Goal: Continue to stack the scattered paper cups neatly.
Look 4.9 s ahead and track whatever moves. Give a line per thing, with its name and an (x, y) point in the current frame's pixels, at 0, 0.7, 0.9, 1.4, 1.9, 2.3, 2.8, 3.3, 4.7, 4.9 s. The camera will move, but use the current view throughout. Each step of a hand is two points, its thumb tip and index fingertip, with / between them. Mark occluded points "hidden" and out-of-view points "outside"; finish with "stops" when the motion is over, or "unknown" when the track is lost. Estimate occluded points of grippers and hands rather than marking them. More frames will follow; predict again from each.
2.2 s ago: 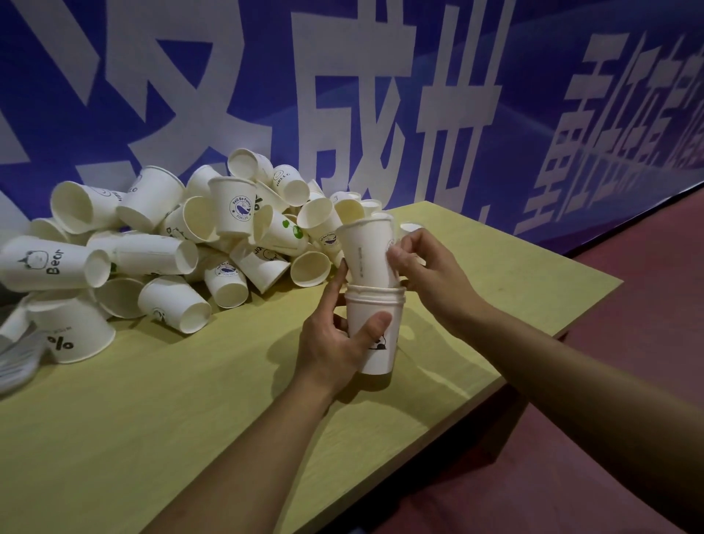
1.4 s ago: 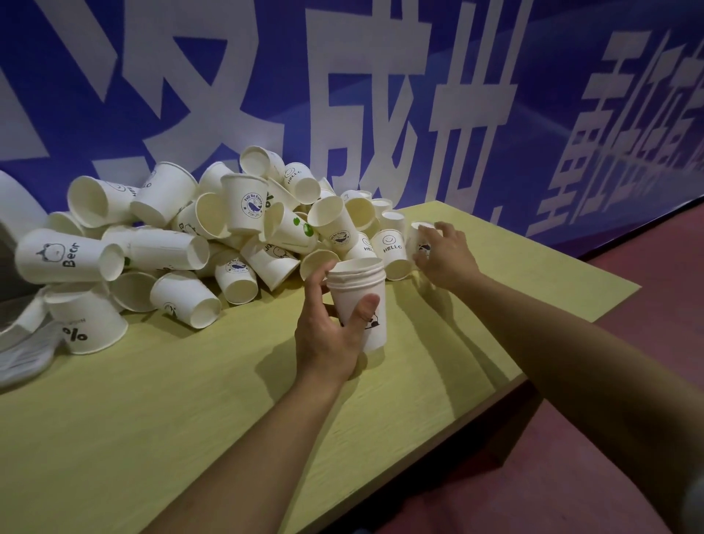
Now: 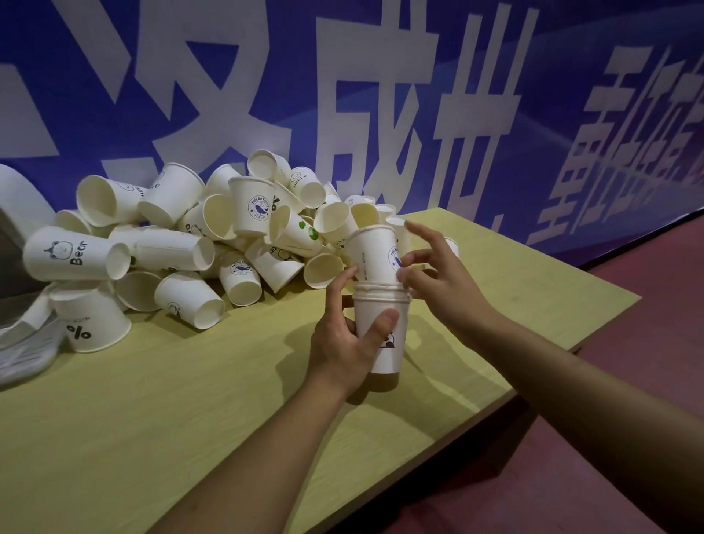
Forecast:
stack of paper cups with panda print: (382, 328) (370, 329) (375, 319) (385, 322) (383, 330) (342, 300) (301, 315) (309, 321) (310, 330) (291, 319)
paper cup with blue round logo: (375, 255) (362, 280) (371, 271) hidden hidden hidden hidden hidden hidden hidden
HELLO smiley paper cup: (449, 248) (449, 248) (449, 248) (468, 273) (372, 262) hidden hidden hidden hidden hidden
white paper cup with dark print: (338, 228) (338, 228) (338, 228) (338, 228) (338, 228) (338, 228) (335, 219) (307, 251) hidden hidden
HELLO smiley paper cup: (360, 260) (360, 260) (360, 260) (360, 260) (360, 260) (360, 260) (360, 260) hidden (310, 250) (282, 260)
left hand: (396, 311)/(355, 265) (391, 311)/(337, 256) (395, 310)/(354, 264) (406, 320)/(369, 266) (409, 318)/(333, 253) (365, 287)/(314, 243) (318, 307)/(268, 259) (340, 324)/(268, 252) (335, 330)/(288, 258) (319, 315)/(250, 251)
right hand: (397, 267)/(400, 224) (389, 278)/(363, 252) (441, 233)/(442, 219) (456, 273)/(478, 241) (383, 268)/(386, 224) (363, 248)/(364, 216) (335, 238)/(347, 199) (316, 254)/(323, 213) (327, 275)/(333, 214) (335, 260)/(315, 242)

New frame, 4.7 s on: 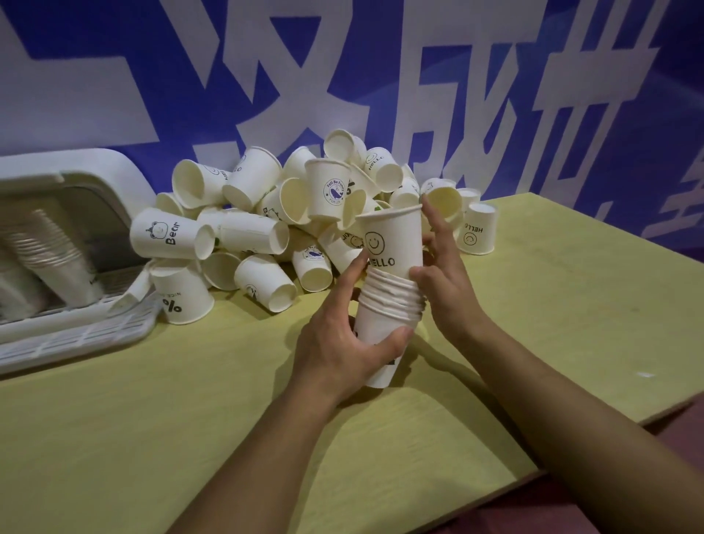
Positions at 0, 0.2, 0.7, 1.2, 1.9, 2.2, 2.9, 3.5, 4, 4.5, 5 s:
stack of paper cups with panda print: (385, 328) (365, 315) (350, 308) (364, 316) (356, 309) (336, 299) (337, 296) (371, 314) (388, 337) (377, 325) (374, 321)
HELLO smiley paper cup: (393, 241) (363, 251) hidden hidden hidden hidden hidden hidden hidden hidden hidden
paper cup with green leaf print: (359, 212) (359, 212) (368, 216) (400, 213) hidden hidden hidden hidden hidden hidden hidden
paper cup with blue round logo: hidden hidden hidden hidden (375, 220) (375, 220) (387, 239) (469, 241) (394, 238) hidden hidden
paper cup with blue round logo: hidden hidden hidden hidden hidden hidden hidden (432, 239) (432, 239) (432, 239) (434, 266)
left hand: (413, 330)/(365, 247) (396, 313)/(326, 239) (373, 306)/(319, 254) (387, 312)/(339, 248) (382, 309)/(334, 245) (359, 289)/(301, 235) (362, 288)/(303, 231) (395, 313)/(346, 241) (409, 339)/(374, 251) (404, 329)/(352, 239) (400, 321)/(358, 242)
right hand: (406, 268)/(418, 199) (417, 252)/(394, 231) (368, 237)/(376, 189) (394, 223)/(430, 171) (405, 247)/(387, 235) (391, 276)/(395, 236) (383, 253)/(415, 215) (467, 222)/(487, 217) (422, 246)/(418, 248) (415, 254)/(386, 252) (442, 322)/(439, 295)

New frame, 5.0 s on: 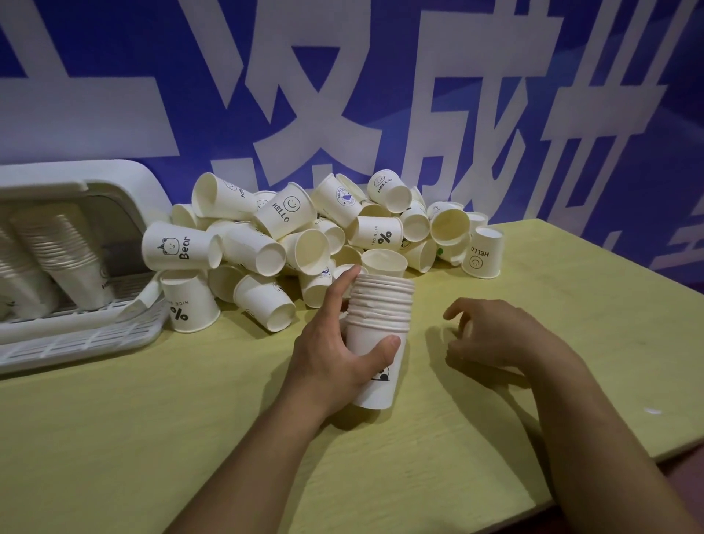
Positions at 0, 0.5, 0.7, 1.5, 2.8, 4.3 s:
stack of paper cups with panda print: (376, 341) (384, 343) (384, 345) (397, 359) (389, 343) (276, 343)
paper cup with blue round logo: (438, 288) (439, 316) (439, 316) (413, 262) hidden hidden
HELLO smiley paper cup: (483, 252) (483, 252) (483, 252) (483, 252) (469, 227) hidden
left hand: (402, 342)/(364, 262) (408, 348)/(370, 263) (408, 350)/(371, 265) (423, 367)/(392, 274) (411, 352)/(374, 265) (283, 351)/(245, 259)
right hand: (444, 345)/(442, 318) (429, 282)/(433, 281) (433, 284)/(438, 282) (427, 288)/(440, 228) (480, 229)/(508, 194) (344, 360)/(328, 309)

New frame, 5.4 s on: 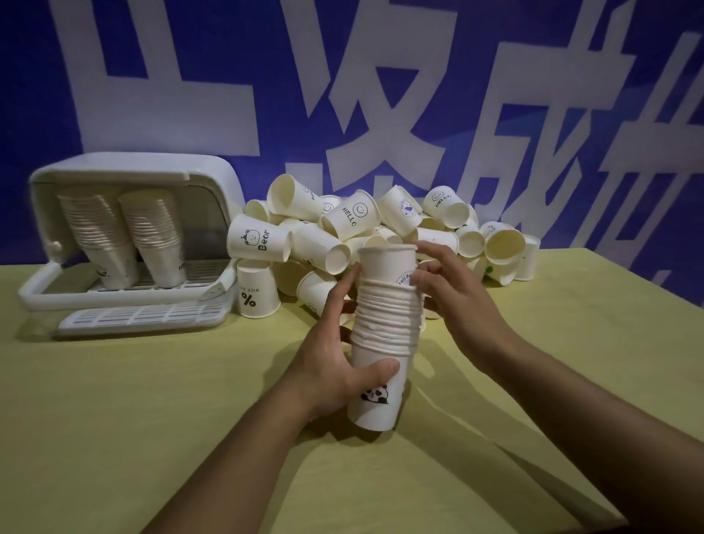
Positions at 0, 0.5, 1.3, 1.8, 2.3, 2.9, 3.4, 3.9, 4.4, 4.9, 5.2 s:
stack of paper cups with panda print: (383, 355) (360, 336) (378, 366) (373, 358) (362, 339) (366, 344) (376, 358) (371, 352) (353, 330) (268, 328) (268, 338)
JOJO cartoon paper cup: hidden (408, 305) (405, 246) (377, 256) hidden hidden hidden hidden hidden hidden hidden
paper cup with blue round logo: (443, 282) (443, 282) (443, 282) (443, 282) (427, 285) (433, 290) (408, 241) (391, 261) hidden hidden hidden
paper cup with percent sign: hidden hidden hidden hidden hidden hidden hidden hidden hidden (356, 258) (336, 256)
left hand: (406, 368)/(361, 260) (379, 345)/(336, 255) (397, 374)/(376, 277) (391, 363)/(359, 267) (380, 347)/(336, 255) (385, 353)/(345, 260) (393, 369)/(363, 271) (392, 368)/(358, 263) (373, 348)/(333, 241) (292, 346)/(244, 254) (295, 352)/(249, 255)
right hand: (415, 270)/(404, 242) (399, 306)/(403, 296) (420, 258)/(440, 227) (398, 265)/(399, 226) (410, 290)/(422, 250) (414, 285)/(444, 247) (415, 243)/(423, 207) (391, 253)/(365, 218) (376, 251)/(356, 228) (327, 269)/(338, 238) (315, 269)/(321, 237)

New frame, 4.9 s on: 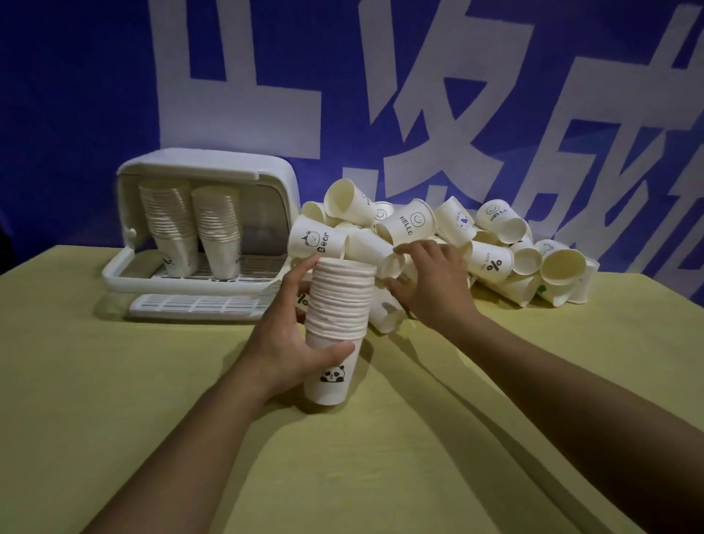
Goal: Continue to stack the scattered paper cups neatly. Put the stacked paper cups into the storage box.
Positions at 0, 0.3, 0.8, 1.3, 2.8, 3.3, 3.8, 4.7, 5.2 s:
stack of paper cups with panda print: (336, 330) (335, 340) (346, 363) (349, 358) (247, 227) (266, 233) stops
paper cup with percent sign: (414, 266) (393, 263) (352, 246) (354, 251) hidden hidden hidden hidden hidden
left hand: (355, 350)/(319, 256) (361, 356)/(323, 258) (369, 374)/(337, 264) (373, 373)/(332, 262) (263, 251)/(218, 194) (281, 249)/(244, 195) (284, 238)/(245, 196) (279, 235)/(231, 197) (241, 194)/(184, 196)
right hand: (384, 276)/(397, 245) (371, 274)/(378, 243) (372, 275)/(368, 219) (382, 255)/(374, 222) (281, 365)/(270, 365) (274, 367)/(264, 371) (270, 368)/(263, 374) (268, 372)/(262, 379) (277, 364)/(268, 371)

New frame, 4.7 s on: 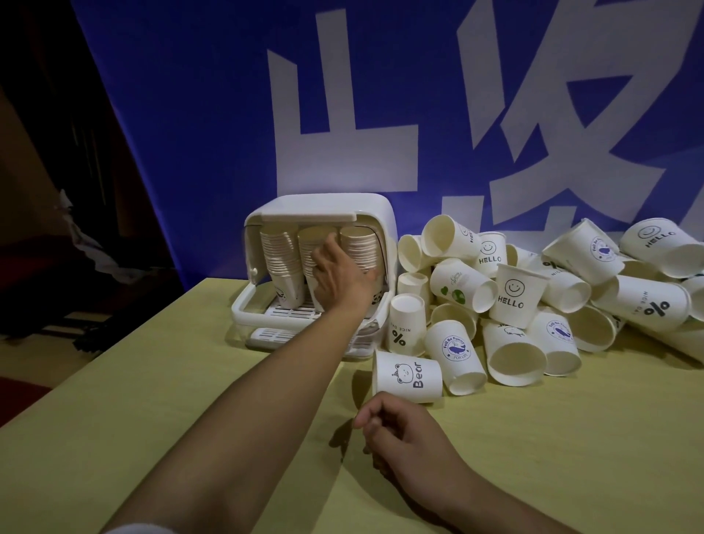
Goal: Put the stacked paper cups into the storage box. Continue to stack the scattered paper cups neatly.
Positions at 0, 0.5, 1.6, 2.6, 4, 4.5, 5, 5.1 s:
Bear print paper cup: (406, 378) (406, 378) (398, 375) (371, 415) (367, 410) (448, 380) (452, 419) (460, 436)
paper cup with blue round logo: (455, 357) (455, 357) (455, 357) (451, 345) (366, 366) hidden hidden hidden
JOJO cartoon paper cup: (513, 353) (513, 353) (513, 353) (513, 353) hidden (507, 358) (535, 349) (538, 344)
left hand: (376, 271)/(332, 237) (339, 237)/(292, 242) (391, 464)/(395, 429) (395, 445)/(372, 371) (392, 415)/(356, 353) (476, 379)/(447, 321) (479, 427)/(455, 336) (484, 443)/(469, 353)
right hand: (363, 422)/(356, 432) (371, 418)/(361, 426) (386, 394)/(371, 337) (430, 356)/(438, 322) (433, 359)/(427, 335) (488, 361)/(516, 357) (516, 354)/(558, 307) (523, 356)/(582, 291)

